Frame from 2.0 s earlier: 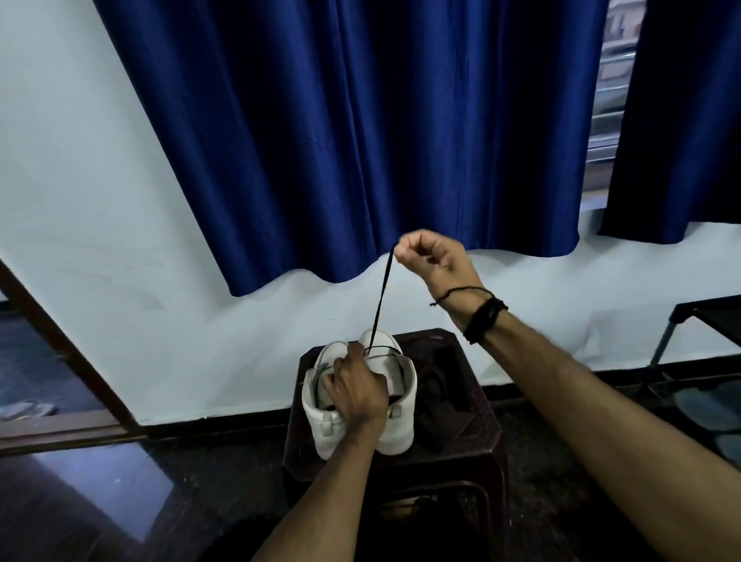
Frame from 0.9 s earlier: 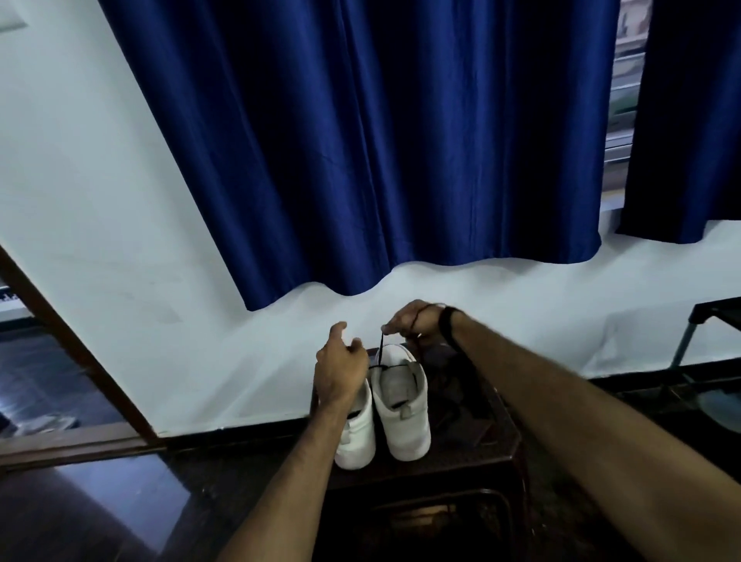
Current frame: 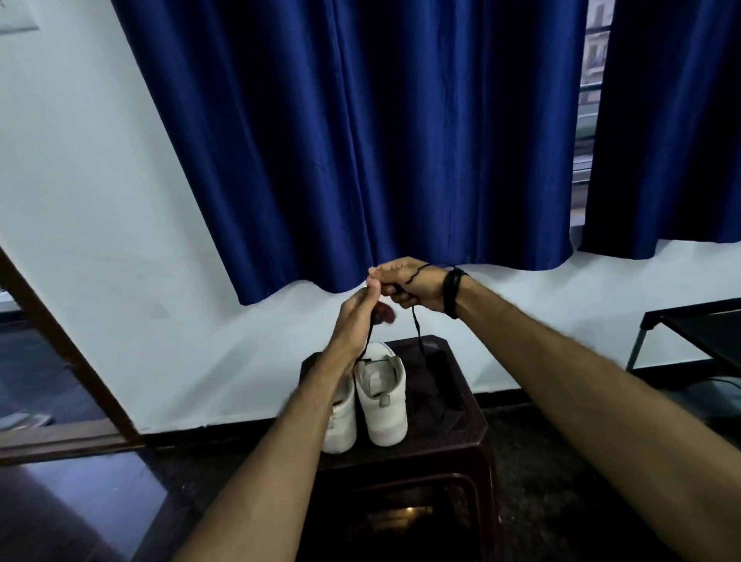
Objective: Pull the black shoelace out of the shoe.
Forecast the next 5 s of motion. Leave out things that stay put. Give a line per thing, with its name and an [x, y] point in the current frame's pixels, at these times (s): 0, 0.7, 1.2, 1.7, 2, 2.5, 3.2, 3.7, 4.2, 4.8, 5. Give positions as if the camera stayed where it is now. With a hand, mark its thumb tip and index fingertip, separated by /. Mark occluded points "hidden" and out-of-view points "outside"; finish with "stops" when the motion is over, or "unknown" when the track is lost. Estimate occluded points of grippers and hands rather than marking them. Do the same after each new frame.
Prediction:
black shoelace: [370, 330] [386, 300] [404, 327] [397, 353] [332, 376] [397, 353] [365, 359] [362, 358] [358, 359] [402, 355] [399, 356]
white sneaker: [381, 395] [381, 395] [381, 395] [381, 395] [386, 395] [386, 396] [398, 401] [398, 401] [401, 402] [383, 401] [384, 403]
left hand: [380, 282]/[393, 294] [403, 306]/[426, 319] [376, 329]/[372, 341] [396, 336]/[391, 352] [388, 350]/[381, 352] [390, 358]/[390, 359] [399, 377]/[408, 367] [400, 374]/[407, 366] [403, 364]/[410, 368] [392, 356]/[392, 358] [392, 361]/[396, 365]
right hand: [367, 271]/[374, 286] [396, 259]/[390, 264] [409, 292]/[406, 298] [399, 340]/[397, 344] [448, 294]/[445, 288] [409, 356]/[403, 352] [415, 358]/[423, 333] [414, 358]/[415, 334] [418, 359]/[416, 338] [414, 366]/[420, 340] [409, 365]/[417, 340]

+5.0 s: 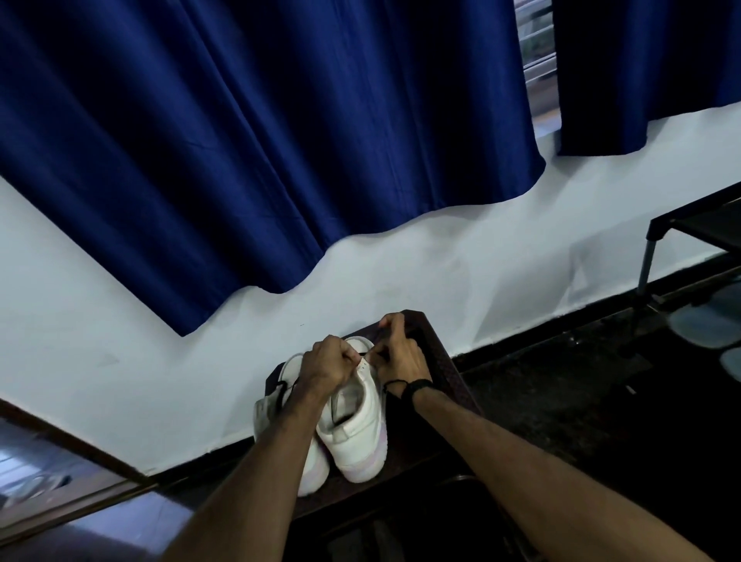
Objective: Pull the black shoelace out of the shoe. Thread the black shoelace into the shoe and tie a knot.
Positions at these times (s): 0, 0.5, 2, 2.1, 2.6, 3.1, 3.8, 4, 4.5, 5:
black shoelace: [362, 355] [365, 356] [306, 374] [298, 379] [328, 362] [298, 340] [293, 336] [279, 341] [262, 347] [272, 364]
white sneaker: [354, 417] [352, 419] [346, 422] [346, 424] [342, 419] [340, 424] [336, 425] [339, 436] stops
left hand: [356, 362]/[362, 366] [355, 361]/[360, 361] [289, 304]/[301, 309] [294, 312]/[300, 321] [312, 374]/[316, 365] [265, 298]/[263, 306] [256, 311]/[268, 315] [246, 311]/[245, 322] [228, 271]/[232, 301] [238, 322]/[248, 306]
right hand: [377, 361]/[379, 330] [372, 369]/[372, 366] [337, 361]/[331, 325] [320, 344]/[314, 338] [348, 367]/[345, 369] [309, 387]/[323, 390] [318, 378]/[328, 381] [314, 351]/[306, 374] [245, 288]/[243, 289] [269, 331]/[255, 335]

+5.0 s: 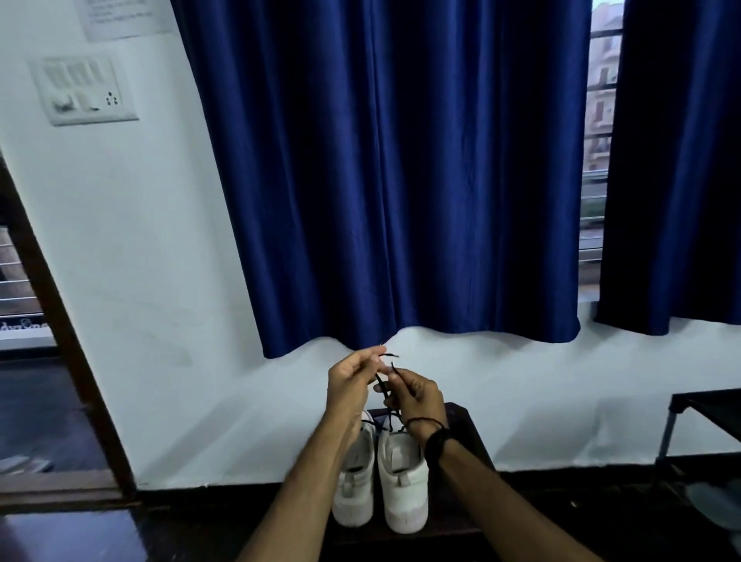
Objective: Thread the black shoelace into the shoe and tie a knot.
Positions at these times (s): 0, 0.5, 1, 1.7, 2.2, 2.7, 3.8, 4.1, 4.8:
black shoelace: [387, 396] [409, 405] [409, 406] [413, 412] [420, 403] [419, 410] [410, 384] [419, 391] [397, 377]
left hand: [376, 360]/[386, 351] [393, 381]/[402, 383] [396, 378]/[402, 375] [414, 385]/[414, 372] [425, 389]/[431, 377] [422, 393]/[428, 388] [436, 446]/[399, 417] [431, 453]/[419, 458] [432, 461]/[426, 467]
right hand: [390, 373]/[379, 372] [402, 381]/[400, 380] [402, 374]/[401, 373] [409, 373]/[410, 369] [418, 371]/[419, 372] [413, 371]/[415, 371] [388, 311]/[385, 320] [429, 336]/[424, 344] [401, 322]/[393, 326]

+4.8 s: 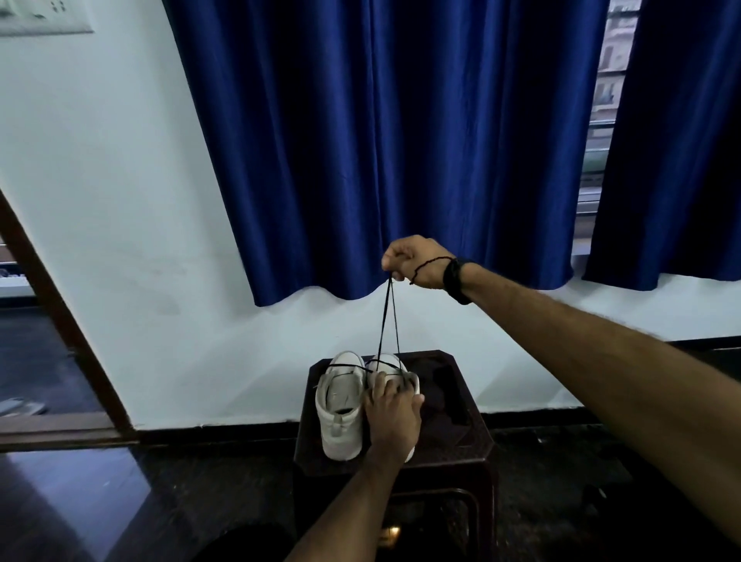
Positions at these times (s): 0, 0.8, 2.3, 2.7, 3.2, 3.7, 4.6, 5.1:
black shoelace: [389, 321] [386, 357] [383, 356] [393, 306] [400, 318] [399, 367] [401, 347] [413, 311]
left hand: [420, 402]/[414, 407] [349, 354]/[323, 363] [372, 355]/[371, 345] [423, 391]/[400, 365] [430, 400]/[415, 382] [386, 349]/[371, 349] [393, 349]/[400, 352] [424, 359]/[402, 368]
right hand: [395, 266]/[387, 270] [394, 313]/[393, 318] [389, 347]/[387, 350] [397, 238]/[394, 246] [387, 238]/[385, 245] [414, 349]/[410, 345] [398, 370]/[393, 360] [401, 245]/[398, 252]

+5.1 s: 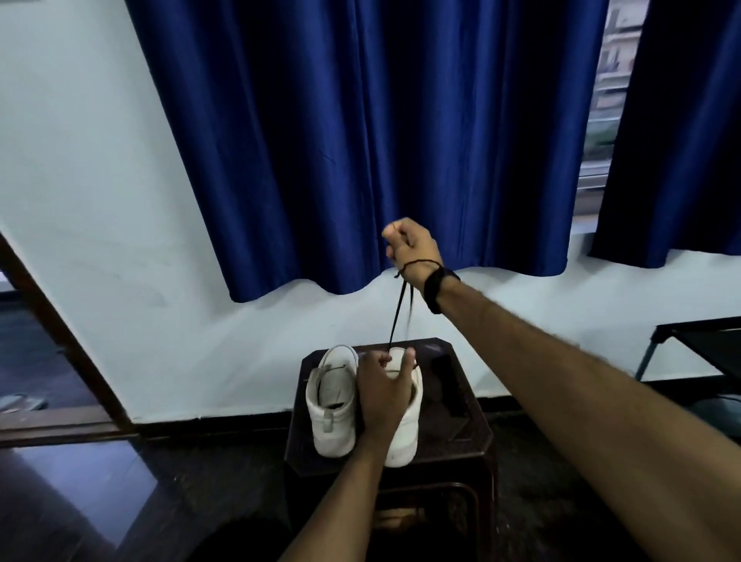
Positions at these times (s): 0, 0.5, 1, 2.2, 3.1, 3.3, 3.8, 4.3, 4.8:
black shoelace: [403, 304] [387, 289] [391, 281] [393, 301] [393, 403] [388, 392] [377, 329] [391, 356] [396, 370]
left hand: [416, 354]/[394, 363] [413, 380]/[383, 366] [410, 382]/[387, 372] [395, 319]/[398, 332] [382, 370]/[377, 403] [377, 349]/[380, 377] [334, 315]/[338, 338] [381, 329]/[381, 352] [395, 333]/[403, 341]
right hand: [389, 232]/[385, 240] [366, 147]/[362, 159] [372, 134]/[365, 144] [376, 199]/[374, 210] [415, 405]/[421, 409] [385, 361]/[382, 370] [423, 331]/[415, 346] [414, 345]/[413, 350] [397, 337]/[390, 339]

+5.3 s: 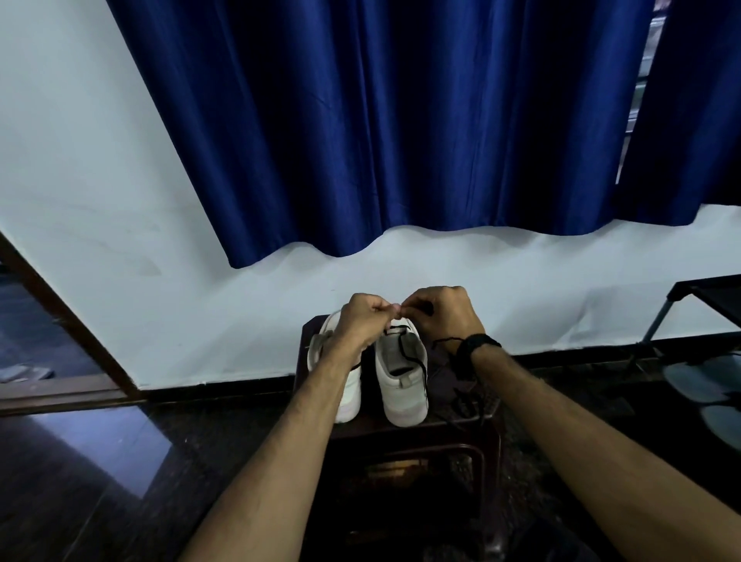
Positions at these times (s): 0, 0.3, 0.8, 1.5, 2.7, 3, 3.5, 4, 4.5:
black shoelace: [402, 336] [338, 343] stops
left hand: [397, 304]/[399, 318] [394, 310]/[403, 315] [402, 325]/[401, 327] [398, 326]/[398, 326] [414, 328]/[416, 331] [407, 328]/[409, 330] [394, 330]/[399, 329] [395, 328]/[397, 328] [408, 321]/[402, 326]
right hand: [402, 309]/[403, 309] [411, 337]/[418, 344] [413, 331]/[415, 336] [414, 329]/[419, 338] [427, 329]/[419, 348] [417, 329]/[417, 340] [401, 325]/[416, 327] [413, 329]/[424, 341] [414, 332]/[418, 341]

